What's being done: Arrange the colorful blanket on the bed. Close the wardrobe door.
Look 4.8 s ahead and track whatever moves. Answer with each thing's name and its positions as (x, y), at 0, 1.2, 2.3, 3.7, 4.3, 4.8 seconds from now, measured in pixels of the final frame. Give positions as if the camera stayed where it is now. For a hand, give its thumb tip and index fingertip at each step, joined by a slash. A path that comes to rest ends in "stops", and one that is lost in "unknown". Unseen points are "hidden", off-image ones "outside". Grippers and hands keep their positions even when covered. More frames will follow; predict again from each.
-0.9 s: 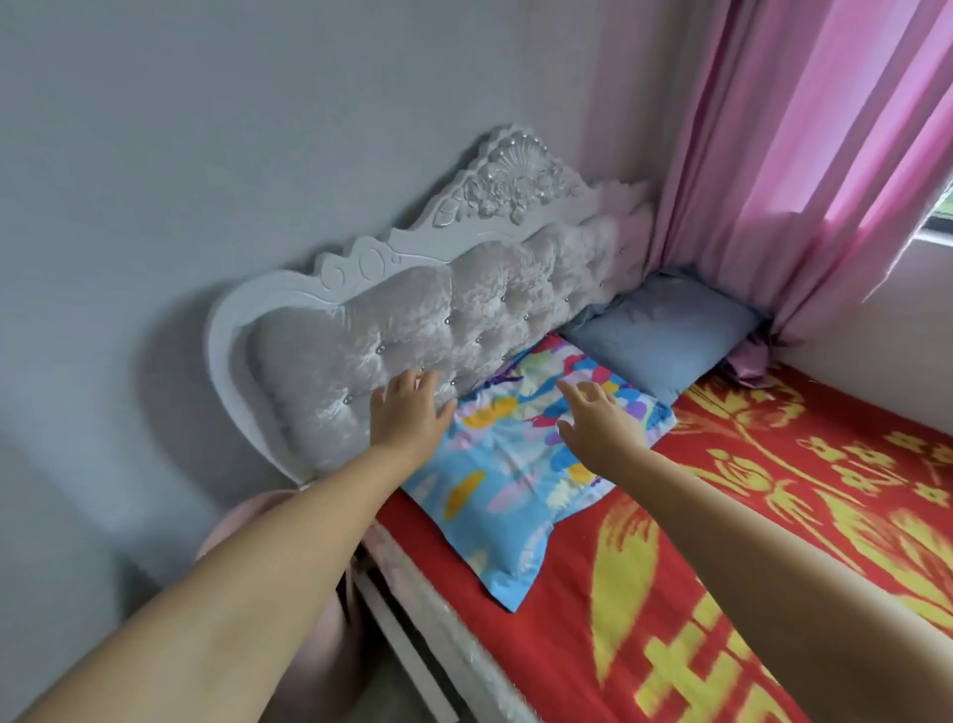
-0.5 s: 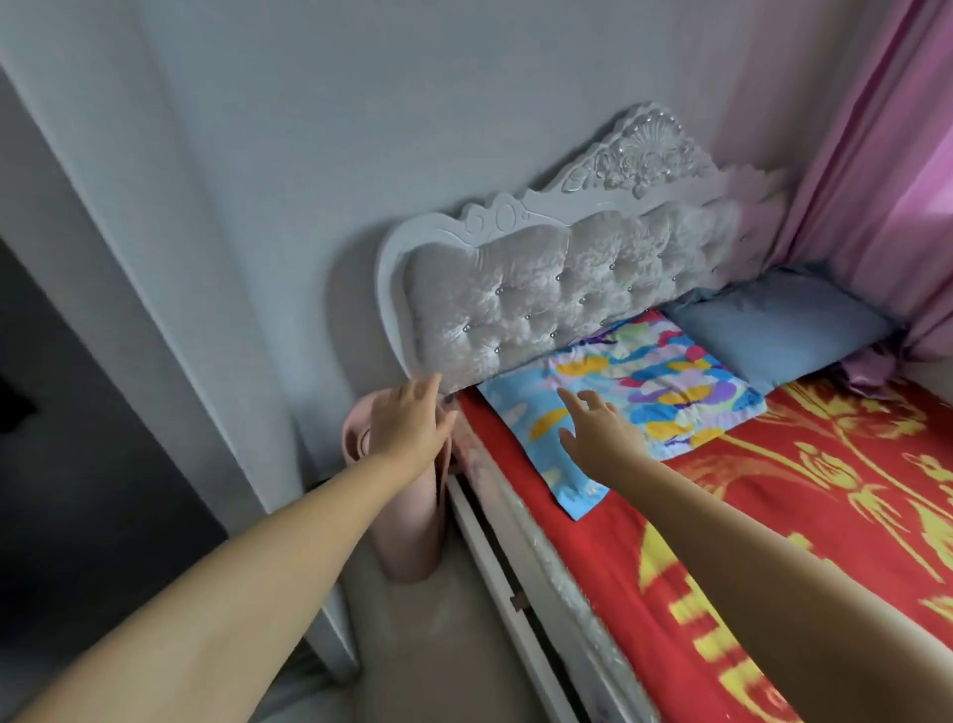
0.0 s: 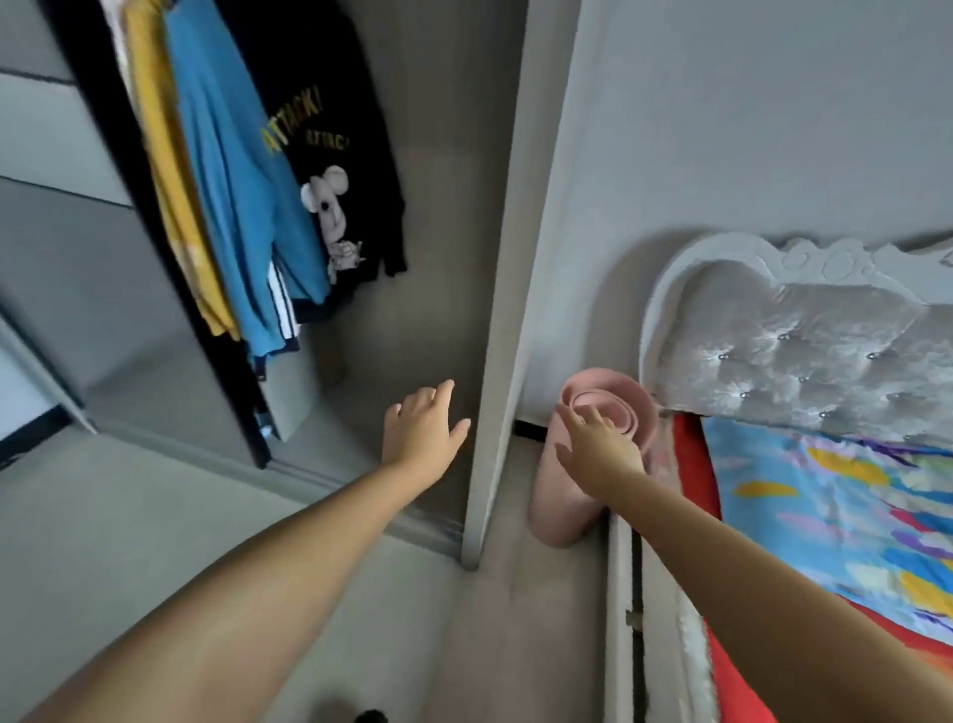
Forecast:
gray sliding wardrobe door with white band: (97, 224) (97, 224) outside (297, 103) (360, 122) (329, 103)
left hand: (464, 415)/(447, 379) (54, 193)/(35, 163) (102, 80)/(105, 35) (286, 168)/(278, 82) (359, 192)/(370, 103) (354, 165)/(366, 94)
right hand: (563, 440)/(560, 403) (130, 204)/(128, 181) (139, 115)/(166, 101) (334, 137)/(367, 84) (415, 152)/(459, 102) (418, 155)/(456, 104)

